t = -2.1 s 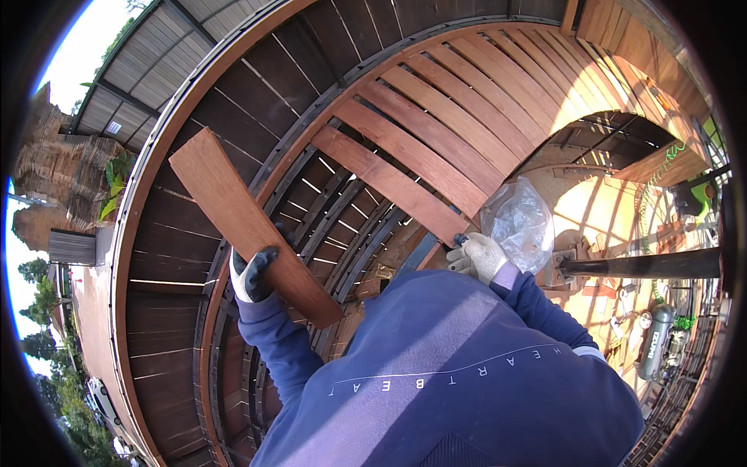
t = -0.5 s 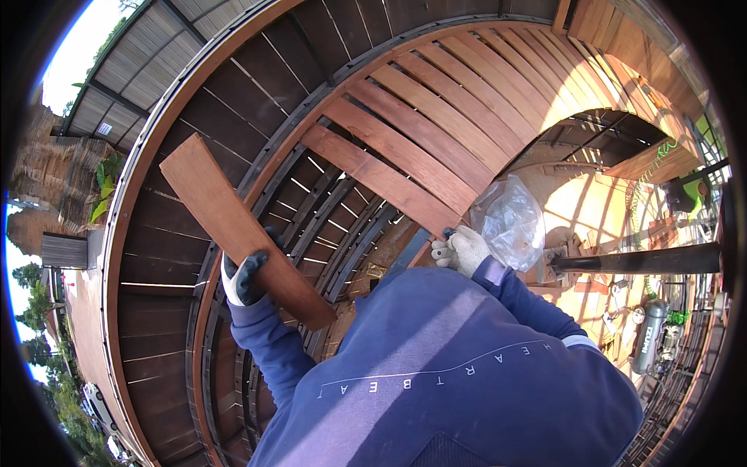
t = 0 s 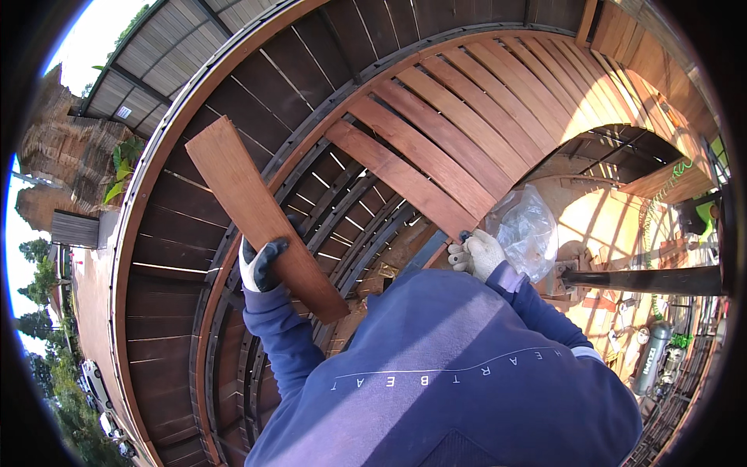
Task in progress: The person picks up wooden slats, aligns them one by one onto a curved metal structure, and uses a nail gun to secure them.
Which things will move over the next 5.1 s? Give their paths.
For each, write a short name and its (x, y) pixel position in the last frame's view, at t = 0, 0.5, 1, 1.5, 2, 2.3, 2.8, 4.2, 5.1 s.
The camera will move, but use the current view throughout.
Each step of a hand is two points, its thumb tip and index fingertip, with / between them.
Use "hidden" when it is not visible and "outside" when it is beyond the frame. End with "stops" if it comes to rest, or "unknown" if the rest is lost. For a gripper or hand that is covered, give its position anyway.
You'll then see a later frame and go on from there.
reddish-brown wooden slat: (259, 219) (230, 241) (305, 230) (331, 182) (340, 254) (419, 246) (348, 124) (377, 211) (383, 207)
reddish-brown wooden slat: hidden hidden hidden (315, 237) (292, 234) (355, 178) (252, 146) (240, 258) (253, 253)
left hand: (277, 246)/(273, 214) (238, 251)/(227, 217) (275, 233)/(289, 208) (314, 233)/(319, 205) (314, 237)/(316, 195) (384, 204)/(388, 153) (340, 162)/(311, 109) (250, 242)/(242, 232) (254, 241)/(260, 229)
right hand: (468, 245)/(461, 240) (478, 258)/(471, 252) (420, 278)/(399, 213) (463, 272)/(426, 229) (497, 199)/(479, 187) (509, 129)/(503, 126) (437, 225)/(436, 162) (459, 257)/(451, 247) (454, 262)/(444, 254)

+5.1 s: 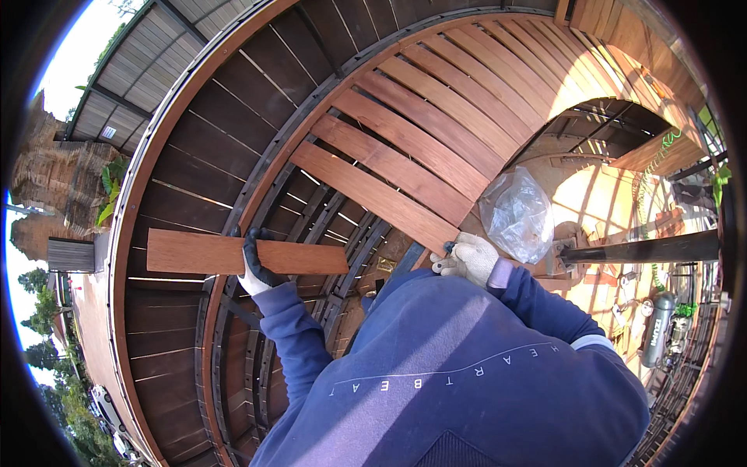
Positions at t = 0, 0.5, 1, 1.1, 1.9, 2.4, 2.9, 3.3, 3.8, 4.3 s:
reddish-brown wooden slat: (247, 255) (250, 251) (252, 247) (252, 247) (310, 250) (343, 226) (351, 226) (200, 198) (370, 198) (346, 222)
left hand: (248, 242)/(253, 230) (249, 238)/(257, 227) (251, 236)/(260, 222) (252, 235)/(261, 221) (274, 226)/(284, 219) (318, 208)/(322, 208) (317, 209)/(322, 208) (245, 218)/(225, 201) (351, 217)/(366, 179) (340, 219)/(335, 212)
right hand: (453, 247)/(441, 239) (450, 247)/(440, 247) (452, 248)/(445, 252) (452, 247)/(444, 251) (470, 266)/(452, 262) (498, 261)/(489, 260) (505, 258)/(495, 259) (496, 253)/(489, 256) (481, 247)/(456, 228) (460, 253)/(443, 232)

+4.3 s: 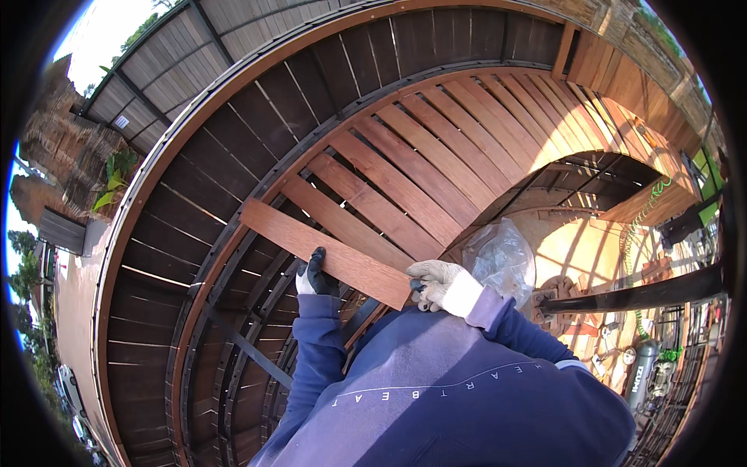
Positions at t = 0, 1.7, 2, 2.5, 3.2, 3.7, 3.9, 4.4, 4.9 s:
left hand: (321, 251)/(319, 244) (342, 264)/(340, 258) (348, 273)/(350, 269) (360, 275)/(358, 269) (359, 276)/(355, 272) (356, 276)/(352, 270) (359, 277)/(355, 271) stops
right hand: (425, 292)/(413, 272) (434, 303)/(422, 293) (436, 299)/(424, 292) (424, 280)/(417, 283) (416, 279)/(415, 285) (418, 280)/(414, 284) (416, 278)/(414, 284) (425, 282)/(421, 286) (424, 284)/(417, 286)

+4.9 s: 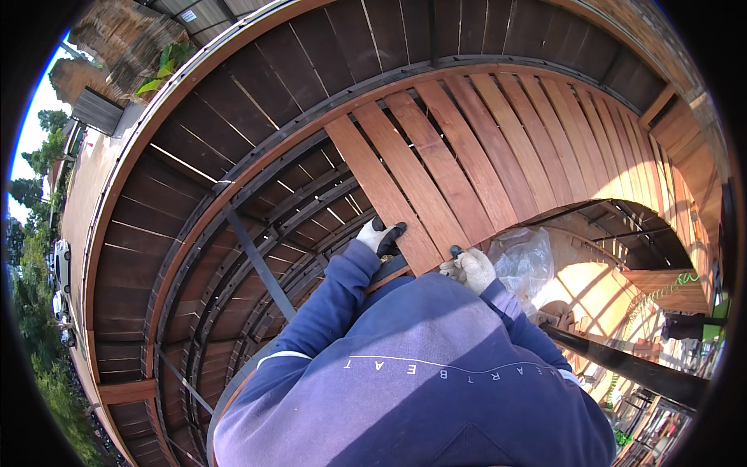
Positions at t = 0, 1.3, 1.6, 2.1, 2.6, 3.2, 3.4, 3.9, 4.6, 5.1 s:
left hand: (405, 224)/(402, 217) (406, 232)/(403, 224) (408, 232)/(406, 224) (408, 231)/(407, 224) (409, 231)/(408, 224) (409, 231)/(409, 224) (410, 231)/(408, 224) (398, 229)/(400, 226) (406, 235)/(406, 232) (405, 229)/(402, 223)

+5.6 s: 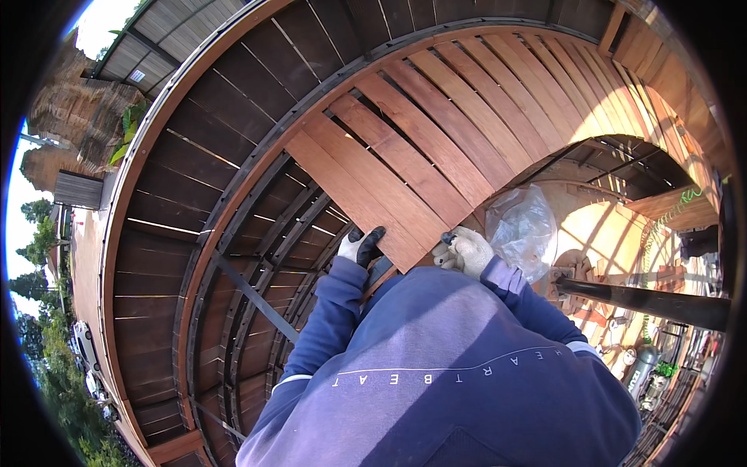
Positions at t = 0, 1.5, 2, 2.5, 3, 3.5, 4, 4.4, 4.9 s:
left hand: (381, 230)/(377, 221) (331, 289)/(323, 296) (330, 287)/(321, 292) (350, 321)/(352, 308) (373, 278)/(383, 279) (372, 265)/(373, 266) (353, 235)/(355, 236) (373, 227)/(376, 226) (377, 226)/(377, 226)
right hand: (453, 241)/(442, 237) (496, 130)/(488, 114) (498, 133)/(490, 118) (499, 134)/(490, 119) (500, 134)/(491, 118) (501, 133)/(492, 116) (477, 232)/(468, 233) (465, 235)/(454, 234) (435, 266)/(432, 271)

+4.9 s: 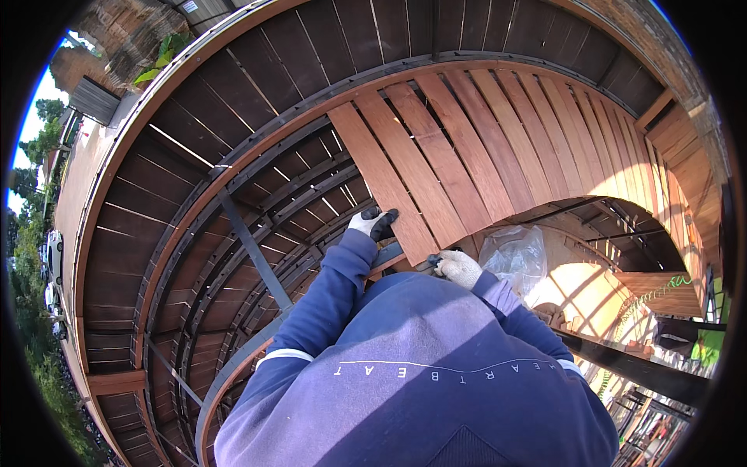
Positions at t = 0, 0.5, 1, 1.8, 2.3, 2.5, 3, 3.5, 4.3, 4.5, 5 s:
left hand: (394, 213)/(392, 214) (393, 213)/(387, 219) (393, 211)/(392, 212) (383, 216)/(379, 217) (377, 215)/(379, 217) (388, 221)/(386, 222) (388, 221)/(387, 222) (387, 221)/(388, 219) (392, 224)/(390, 216) (394, 222)/(391, 213) (398, 221)/(397, 210)
right hand: (439, 266)/(434, 271) (435, 264)/(431, 269) (436, 262)/(428, 264) (428, 267)/(421, 269) (442, 254)/(429, 255) (449, 243)/(438, 248) (446, 250)/(436, 255) (446, 250)/(436, 253) (444, 247)/(436, 252) stops

